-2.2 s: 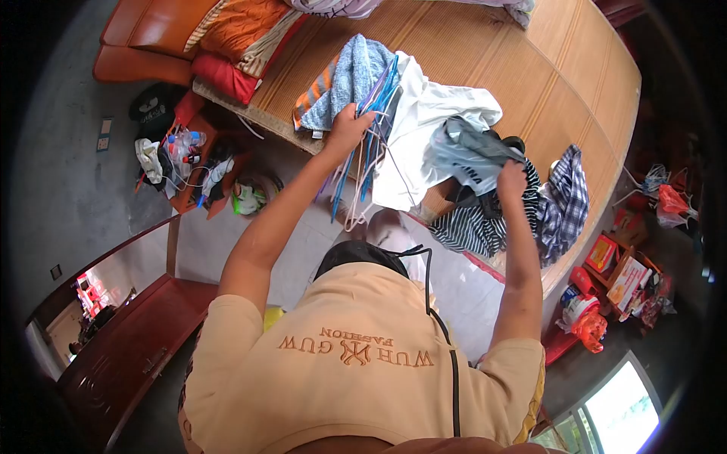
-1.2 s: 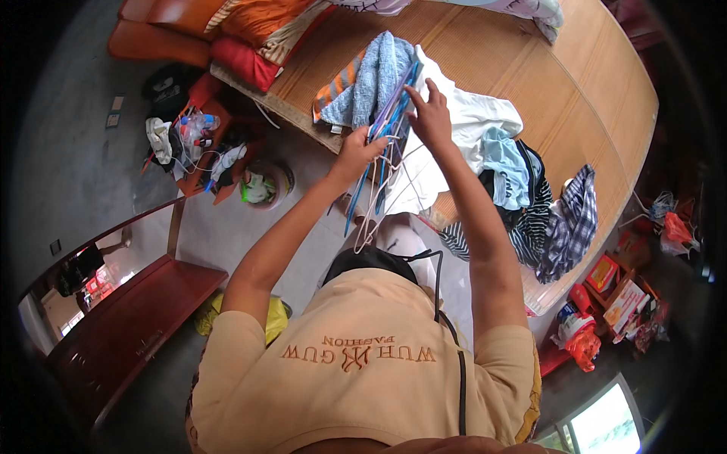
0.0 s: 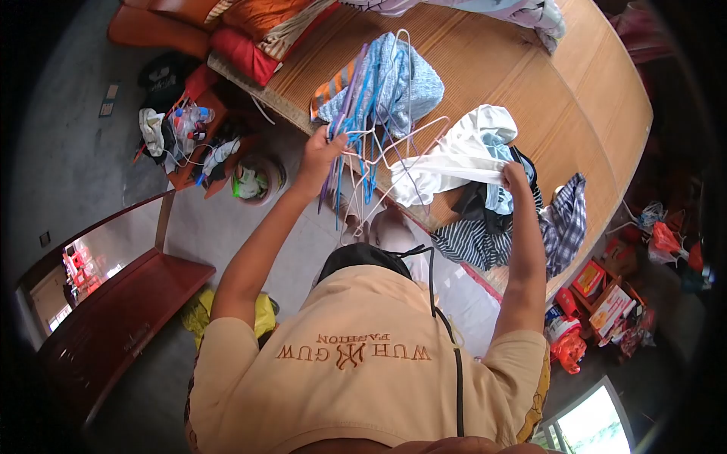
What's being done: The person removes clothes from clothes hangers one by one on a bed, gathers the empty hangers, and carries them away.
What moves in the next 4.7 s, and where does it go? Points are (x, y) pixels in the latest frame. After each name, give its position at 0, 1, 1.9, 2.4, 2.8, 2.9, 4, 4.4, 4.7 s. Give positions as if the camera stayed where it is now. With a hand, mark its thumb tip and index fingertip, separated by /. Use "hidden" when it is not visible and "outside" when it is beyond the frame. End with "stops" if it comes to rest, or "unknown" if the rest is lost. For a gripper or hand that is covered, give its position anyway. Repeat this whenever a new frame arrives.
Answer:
bunch of wire hangers: (359, 138) (371, 126) (377, 124) (396, 127) (404, 140) (407, 149) (397, 161) (368, 149) (365, 150)
white shirt: (454, 157) (455, 153) (468, 146) (473, 151) (478, 152) (477, 152) (474, 158) (473, 162) (477, 143)
purple wire hanger: hidden hidden hidden hidden hidden hidden (457, 158) (444, 162) (421, 157)
left hand: (343, 133)/(346, 132) (343, 109)/(344, 107) (347, 104)/(345, 103) (367, 94)/(366, 96) (388, 107)/(387, 114) (394, 113)/(390, 123) (373, 120)/(371, 122) (339, 113)/(340, 119) (328, 125)/(329, 128)
right hand: (505, 168)/(500, 170) (450, 183)/(459, 180) (424, 175)/(429, 182) (451, 198)/(456, 204) (476, 213)/(478, 214) (480, 209)/(483, 211) (465, 234)/(466, 232) (480, 231)/(483, 227) (455, 167)/(461, 163)

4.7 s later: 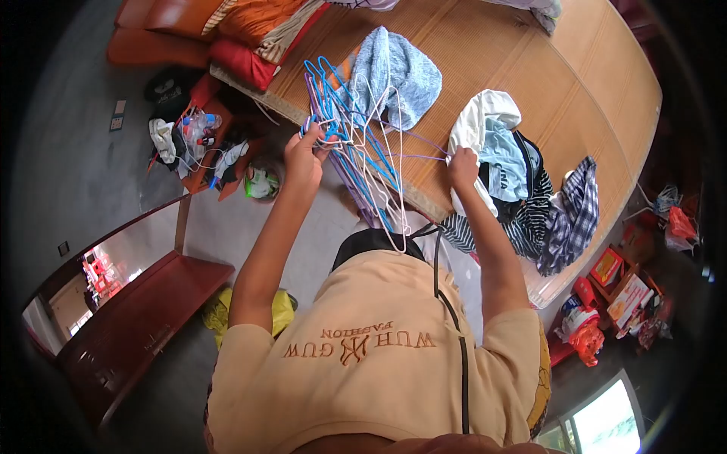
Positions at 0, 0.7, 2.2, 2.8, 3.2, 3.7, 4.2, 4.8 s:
bunch of wire hangers: (351, 145) (336, 144) (274, 198) (251, 215) (233, 256) (245, 301) (229, 320) (194, 310)
white shirt: (475, 131) (464, 140) (512, 143) (512, 143) (512, 143) (512, 143) hidden hidden
purple wire hanger: (418, 148) (400, 134) (363, 125) (388, 140) (331, 181) (242, 259) (192, 264) (178, 300)
left hand: (314, 125)/(315, 128) (317, 136)/(320, 139) (260, 209)/(264, 209) (238, 222)/(243, 220) (218, 262)/(223, 261) (226, 311)/(228, 308) (219, 324)/(223, 323) (191, 311)/(196, 311)
right hand: (453, 155)/(459, 151) (460, 125)/(461, 132) (349, 150)/(347, 132) (345, 155)/(357, 157) (334, 171)/(336, 170) (239, 249)/(245, 244) (184, 255)/(185, 252) (160, 288)/(162, 284)

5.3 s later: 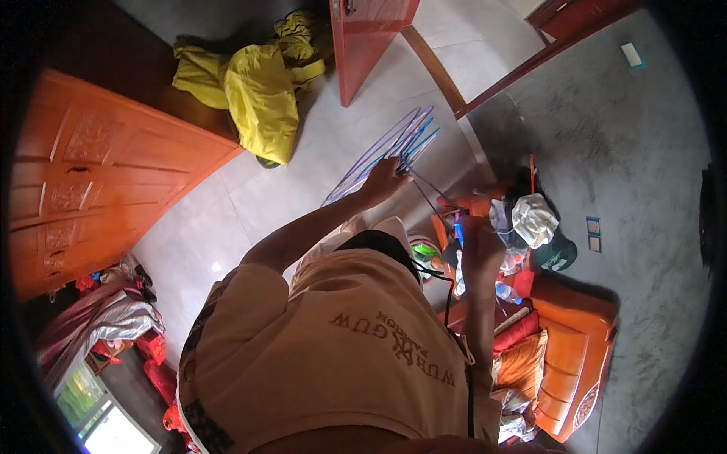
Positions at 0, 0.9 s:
bunch of wire hangers: (384, 157) (442, 20)
purple wire hanger: (443, 210) outside
left hand: (411, 178)/(398, 172) (457, 32)/(443, 20)
right hand: (471, 222)/(469, 223) outside

